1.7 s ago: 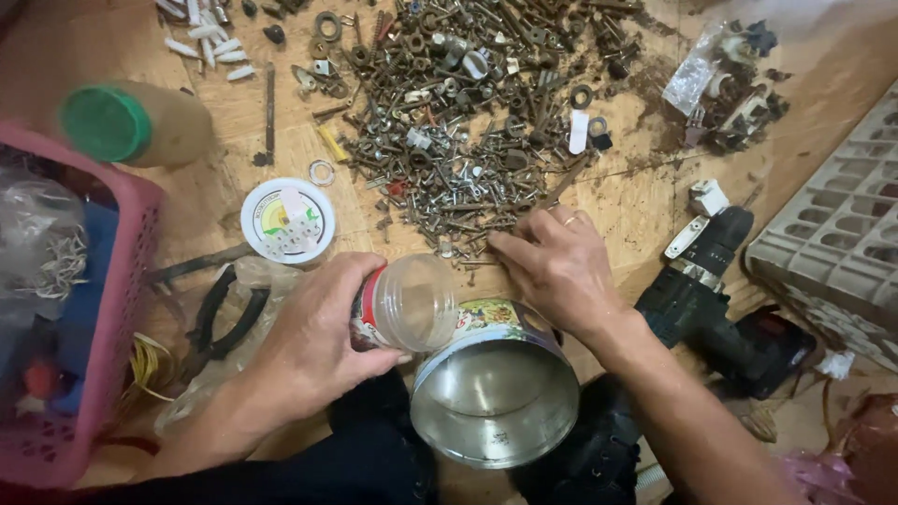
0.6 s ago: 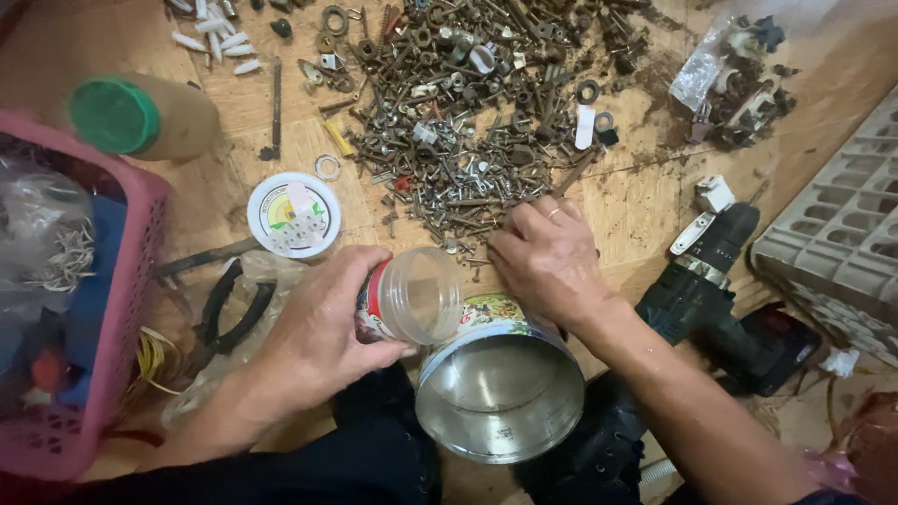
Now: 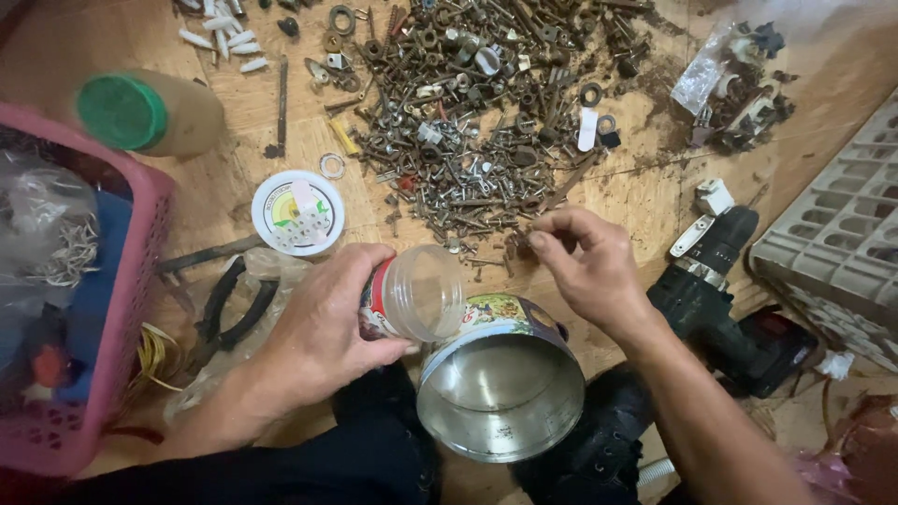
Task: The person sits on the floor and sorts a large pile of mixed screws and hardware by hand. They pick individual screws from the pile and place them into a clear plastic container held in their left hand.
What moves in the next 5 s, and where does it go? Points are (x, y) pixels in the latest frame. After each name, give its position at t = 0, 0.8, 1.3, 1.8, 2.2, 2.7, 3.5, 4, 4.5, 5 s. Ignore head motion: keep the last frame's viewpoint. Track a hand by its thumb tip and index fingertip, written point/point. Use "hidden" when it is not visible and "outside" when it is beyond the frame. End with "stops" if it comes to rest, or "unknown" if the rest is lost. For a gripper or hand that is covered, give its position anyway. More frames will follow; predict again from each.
thin long screw: (484, 261) (483, 254) (435, 289) hidden hidden hidden hidden hidden hidden hidden
small screw with bright head: hidden hidden hidden hidden (480, 206) (514, 230) (462, 250) hidden hidden hidden
right hand: (534, 240)/(532, 234) (497, 248)/(518, 265) (452, 303)/(450, 282) (462, 234)/(475, 219) (485, 207)/(491, 212) (515, 242)/(508, 232) (470, 251)/(466, 240) (486, 230)/(480, 219) (478, 215)/(479, 215) (500, 219)/(504, 231)

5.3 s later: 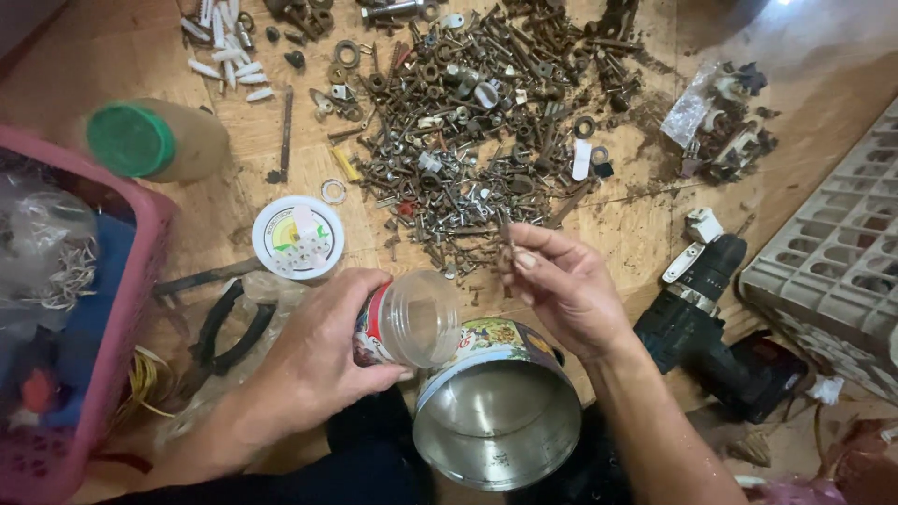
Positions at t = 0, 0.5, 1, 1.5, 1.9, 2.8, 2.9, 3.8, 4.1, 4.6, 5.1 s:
long rusty metal bar: (568, 206) (568, 206) (568, 206) (568, 206) (568, 206) (568, 206) (568, 206) (569, 231) (581, 227) (629, 225) (575, 234)
rusty bolt: (507, 234) (518, 238) (515, 248) (522, 251) (522, 253) (549, 226) (549, 220) hidden hidden (593, 238) (593, 238)
right hand: (516, 266)/(508, 233) (535, 245)/(514, 231) (513, 264)/(508, 230) (515, 266)/(508, 238) (514, 268)/(508, 241) (560, 230)/(555, 222) (549, 227)/(551, 209) (573, 213)/(574, 227) (584, 211)/(577, 233) (628, 220)/(618, 242) (583, 225)/(578, 230)

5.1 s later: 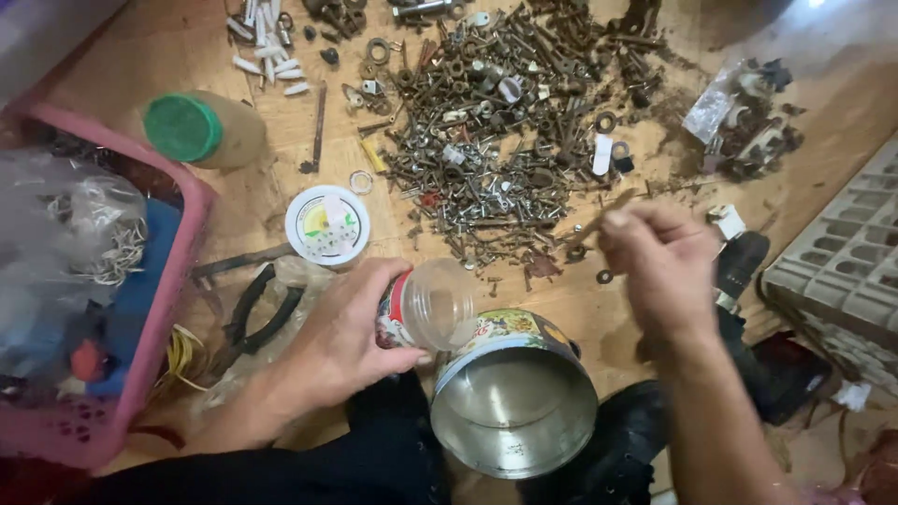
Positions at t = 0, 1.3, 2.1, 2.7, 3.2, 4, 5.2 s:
clear plastic jar with red label: (427, 304) (414, 335) (416, 329) (414, 334) (403, 333) (402, 330) (417, 323)
long rusty metal bar: (599, 220) (407, 227) (662, 203) (577, 174) (432, 136) (275, 43) (275, 43)
left hand: (426, 362)/(408, 269) (402, 380)/(399, 300) (415, 380)/(404, 298) (415, 383)/(399, 299) (412, 385)/(385, 296) (413, 384)/(382, 300) (414, 373)/(404, 292)
right hand: (606, 218)/(601, 223) (405, 229)/(411, 196) (652, 213)/(653, 181) (588, 198)/(578, 163) (425, 148)/(421, 113) (489, 140)/(486, 119) (553, 211)/(552, 208)

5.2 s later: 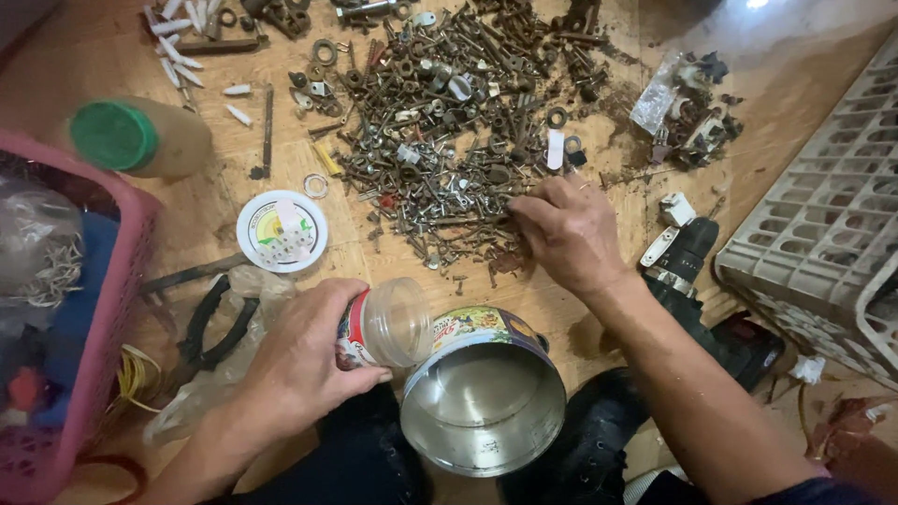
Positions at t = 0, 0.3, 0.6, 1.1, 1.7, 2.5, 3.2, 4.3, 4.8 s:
right hand: (514, 206)/(513, 203) (524, 212)/(528, 207) (525, 225)/(522, 222) (507, 226)/(507, 211) (512, 207)/(528, 208) (481, 269)/(476, 268) (511, 237)/(514, 219) (514, 251)/(522, 231) (513, 248)/(520, 228)

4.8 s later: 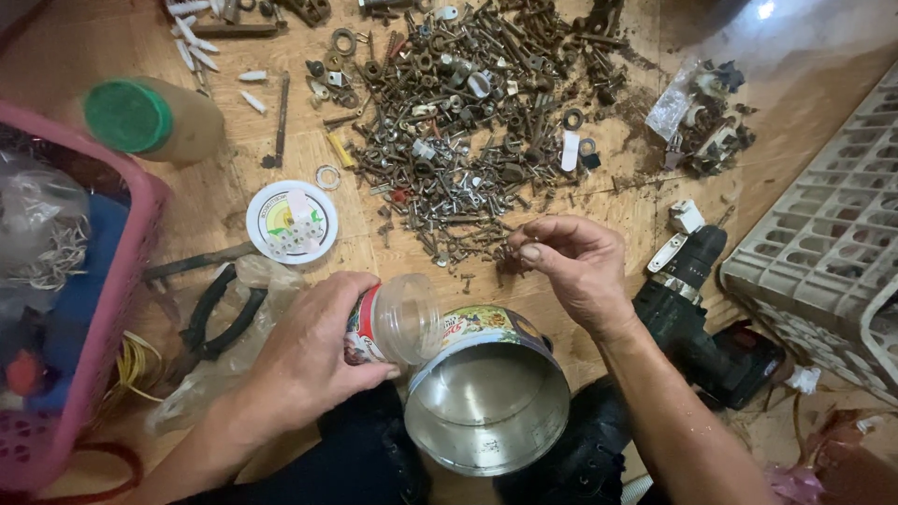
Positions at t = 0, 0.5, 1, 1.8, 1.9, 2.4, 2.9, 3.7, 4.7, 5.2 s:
right hand: (524, 251)/(531, 231) (591, 206)/(585, 193) (551, 223)/(551, 218) (536, 223)/(539, 212) (536, 223)/(539, 214) (493, 264)/(486, 267) (523, 236)/(524, 234) (519, 241)/(530, 242) (445, 310)/(439, 312) (490, 254)/(489, 265)

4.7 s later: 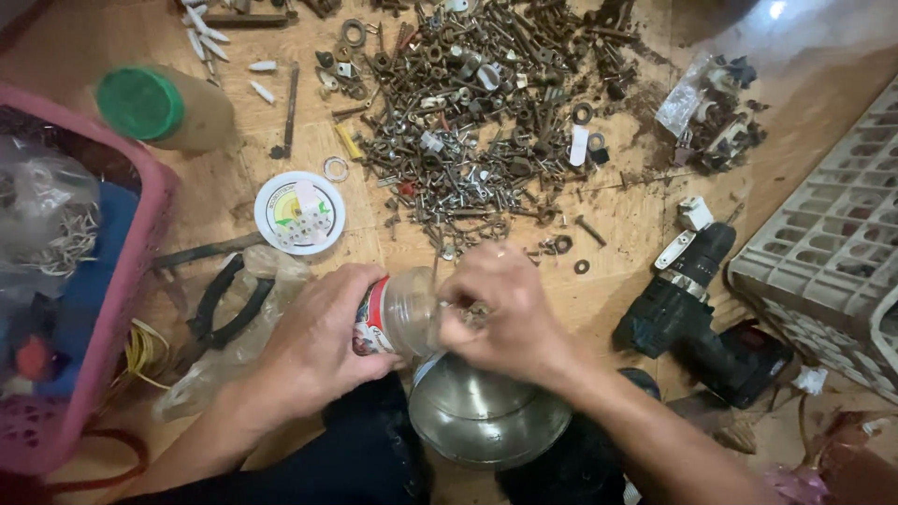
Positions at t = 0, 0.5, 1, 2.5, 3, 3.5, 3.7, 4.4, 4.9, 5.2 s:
small silver screw: hidden hidden hidden (483, 220) (488, 235) (497, 237) (493, 240) (508, 223) (520, 218) (504, 219)
right hand: (452, 302)/(447, 304) (498, 247)/(497, 258) (486, 225)/(490, 207) (489, 226)/(491, 209) (497, 236)/(492, 222) (505, 242)/(499, 215) (499, 247)/(497, 219) (509, 230)/(512, 223) (525, 216)/(523, 207) (504, 223)/(504, 212)

